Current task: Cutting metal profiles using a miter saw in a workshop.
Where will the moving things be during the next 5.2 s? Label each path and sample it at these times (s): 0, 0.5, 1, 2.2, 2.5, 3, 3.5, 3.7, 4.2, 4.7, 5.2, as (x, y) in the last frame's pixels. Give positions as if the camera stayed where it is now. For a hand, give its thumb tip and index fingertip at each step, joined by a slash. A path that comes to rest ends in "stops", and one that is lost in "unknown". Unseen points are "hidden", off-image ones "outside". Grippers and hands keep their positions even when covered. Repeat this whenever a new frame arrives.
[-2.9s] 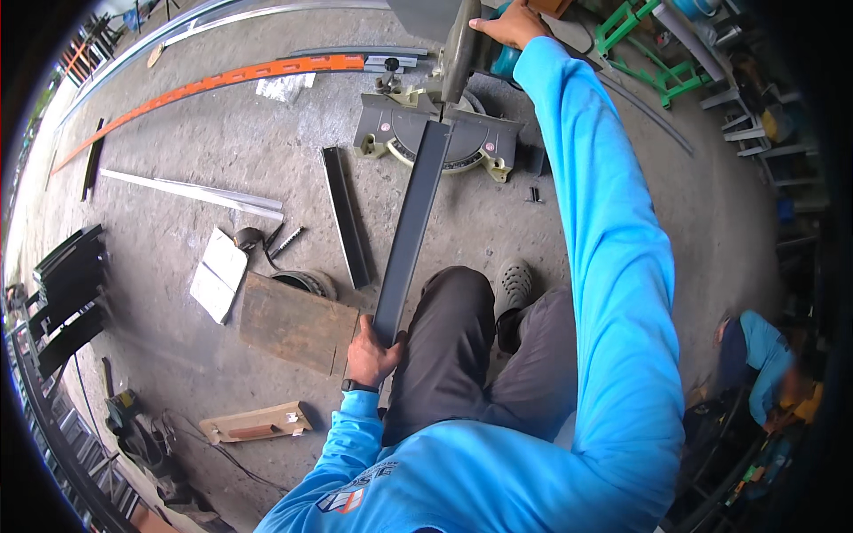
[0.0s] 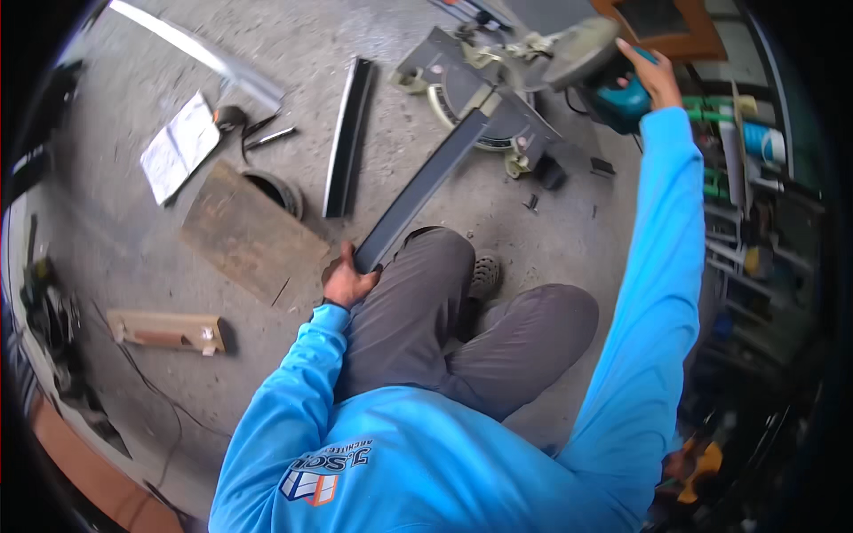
long dark aluminum profile with orange film: (403, 211) (425, 185) stops
Makita miter saw with teal handle: (553, 73) (568, 75) (569, 73) (565, 74) (566, 74) (565, 77) (564, 77) (564, 77) (563, 77) (563, 76) (571, 63)
left hand: (383, 268)/(359, 246) (401, 248)/(371, 224) stops
right hand: (631, 48)/(642, 54) (627, 57)/(667, 69) (621, 57)/(663, 69) (607, 64)/(650, 75) (605, 65)/(648, 76) (604, 67)/(647, 79) (604, 73)/(647, 82) (602, 73)/(645, 82) (600, 70)/(643, 82) (600, 71)/(646, 81) (627, 47)/(671, 62)

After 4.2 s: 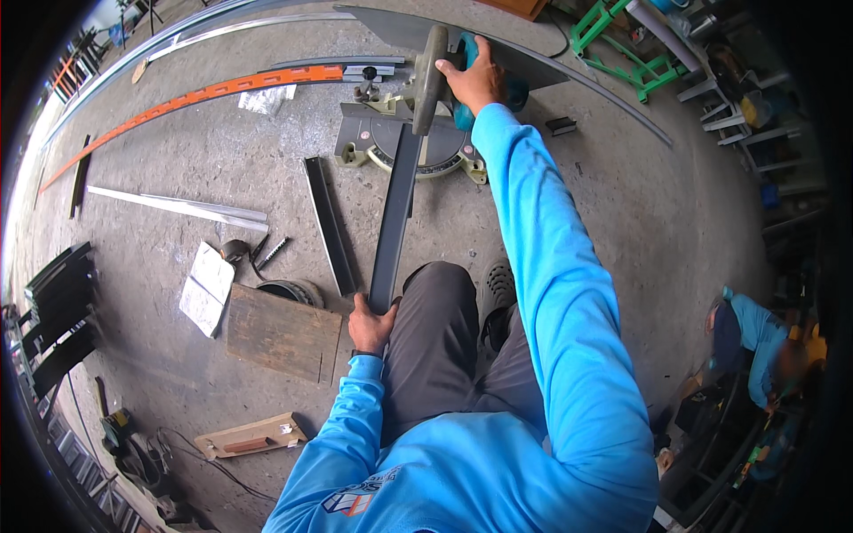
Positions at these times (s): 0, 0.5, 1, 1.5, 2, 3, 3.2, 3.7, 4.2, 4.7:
long dark aluminum profile with orange film: (392, 240) (391, 240) (389, 241) (377, 267) (385, 268) (392, 273) (371, 276) (334, 299) (308, 308) (312, 330)
Makita miter saw with teal handle: (429, 89) (429, 88) (431, 72) (428, 73) (432, 74) (432, 80) (428, 80) (417, 97) stops
right hand: (438, 64)/(479, 40) (439, 64)/(479, 36) (446, 25)/(491, 1) (442, 24)/outside (449, 24)/outside (445, 30)/(490, 3) (447, 34)/(490, 7) (388, 114)/(445, 52) (299, 203)/(298, 196) (318, 276)/(338, 240)

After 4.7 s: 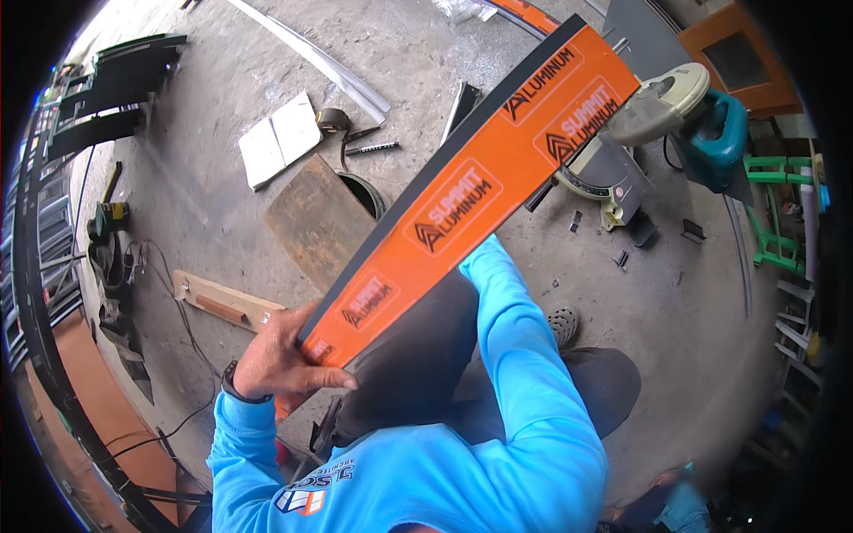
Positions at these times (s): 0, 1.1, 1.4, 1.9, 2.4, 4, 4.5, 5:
long dark aluminum profile with orange film: (407, 260) (386, 230) (350, 245) (367, 271) (257, 323) (300, 302) (408, 318) (424, 290)
short dark aluminum profile: (461, 112) (551, 165) (498, 182) (491, 186) stops
left hand: (354, 393)/(346, 306) (343, 322)/(343, 268) (324, 322)/(316, 274) (375, 313)/(337, 263) (273, 374)/(260, 334) (297, 301)/(368, 238) (261, 367)/(285, 357) (298, 391)/(288, 380)
right hand: (428, 191)/(471, 173) (533, 192)/(558, 178) (496, 202)/(519, 184) (508, 149)/(429, 114) unknown

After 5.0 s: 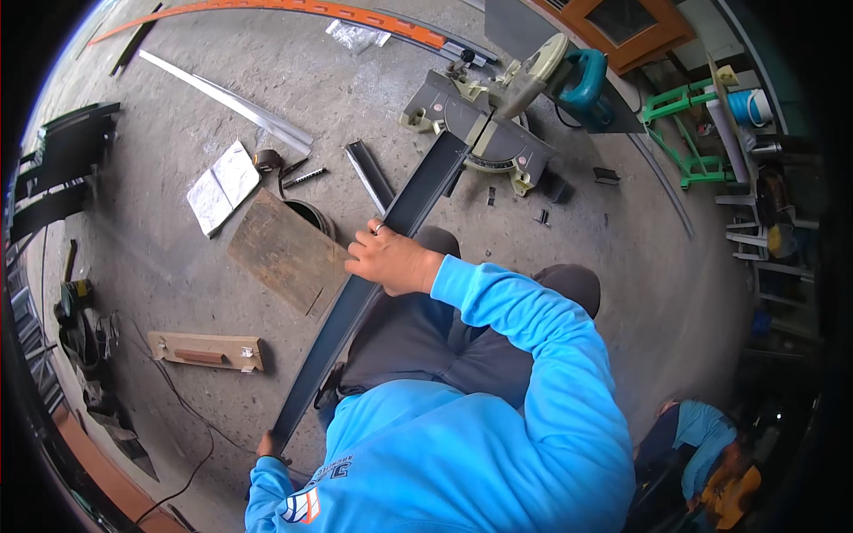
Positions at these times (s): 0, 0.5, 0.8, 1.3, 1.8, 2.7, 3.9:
long dark aluminum profile with orange film: (357, 296) (381, 283) (397, 269) (404, 229) (390, 220) (403, 243) (425, 203)
Makita miter saw with teal handle: (517, 93) (517, 93) (517, 93) (517, 93) (517, 93) (535, 105) (523, 83)
left hand: (285, 432)/(273, 427) (340, 352)/(332, 357) (368, 332)/(349, 322) (393, 278)/(372, 254) (379, 279)/(360, 245) (407, 274)/(388, 252) (416, 256)/(390, 235)
right hand: (383, 278)/(366, 265) (417, 253)/(395, 240) (426, 250)/(404, 238) (612, 129)/(614, 141) (537, 180)/(543, 188) (601, 68)/(625, 66) (563, 48)/(613, 43)

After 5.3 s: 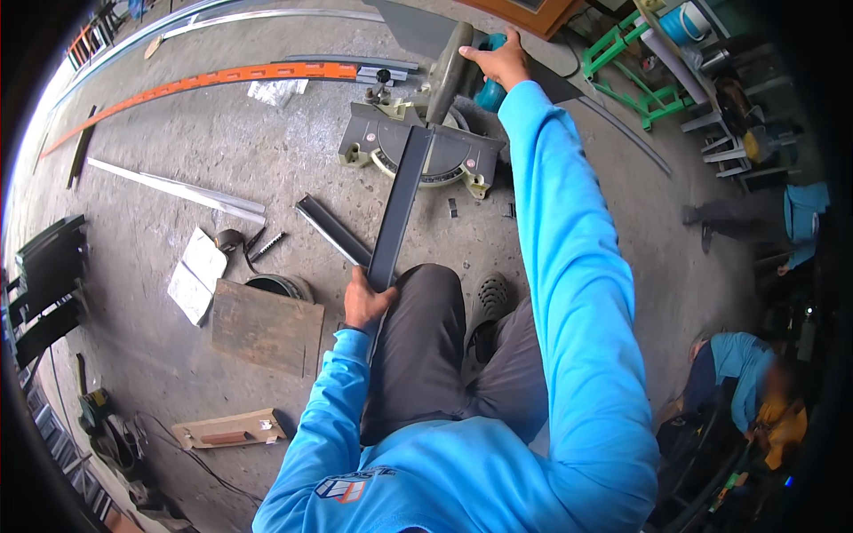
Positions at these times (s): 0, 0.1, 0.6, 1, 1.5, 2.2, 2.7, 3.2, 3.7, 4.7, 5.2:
long dark aluminum profile with orange film: (391, 233) (390, 232) (391, 232) (391, 233) (391, 233) (391, 233) (388, 232) (383, 251) (389, 245) (330, 280) (380, 369)
left hand: (392, 289)/(368, 271) (392, 288)/(368, 271) (392, 288)/(368, 270) (392, 287)/(367, 269) (391, 287)/(366, 268) (391, 286)/(368, 268) (391, 287)/(367, 269) (373, 280)/(370, 282) (385, 289)/(383, 282) (351, 367)/(315, 331) (367, 520)/(329, 471)
right hand: (461, 51)/(511, 30) (461, 52)/(510, 32) (460, 55)/(509, 34) (459, 57)/(509, 36) (454, 62)/(506, 40) (459, 64)/(504, 41) (455, 61)/(506, 39) (467, 35)/(512, 14) (465, 35)/(511, 16) (494, 65)/(525, 31) (550, 20)/(390, 78)

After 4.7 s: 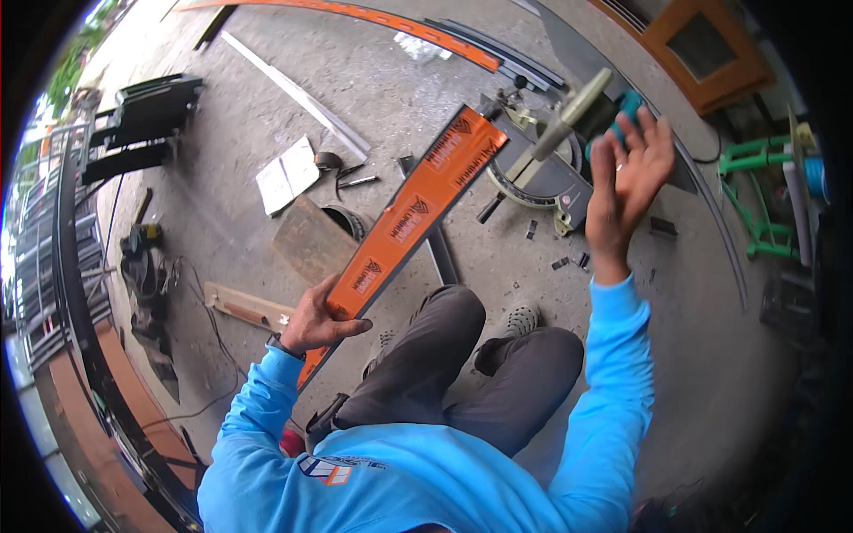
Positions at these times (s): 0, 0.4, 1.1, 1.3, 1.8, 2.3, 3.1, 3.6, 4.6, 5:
long dark aluminum profile with orange film: (386, 247) (363, 343) outside (336, 221) (342, 75) (360, 84) (380, 113) (386, 119) (390, 20) (373, 9)
short dark aluminum profile: (439, 251) (439, 251) (439, 251) (439, 251) (439, 251) (439, 251) (439, 251) (439, 251) (445, 151) (505, 69)
left hand: (365, 320)/(355, 278) (307, 431)/(306, 383) (334, 514)/(365, 397) (282, 278)/(370, 142) (298, 90)/(340, 72) (315, 80)/(338, 77) (284, 165)/(285, 150) (304, 139)/(308, 127) (383, 13)/(393, 14) (356, 18)/outside
right hand: (590, 145)/(648, 117) (526, 215)/(429, 174) unknown

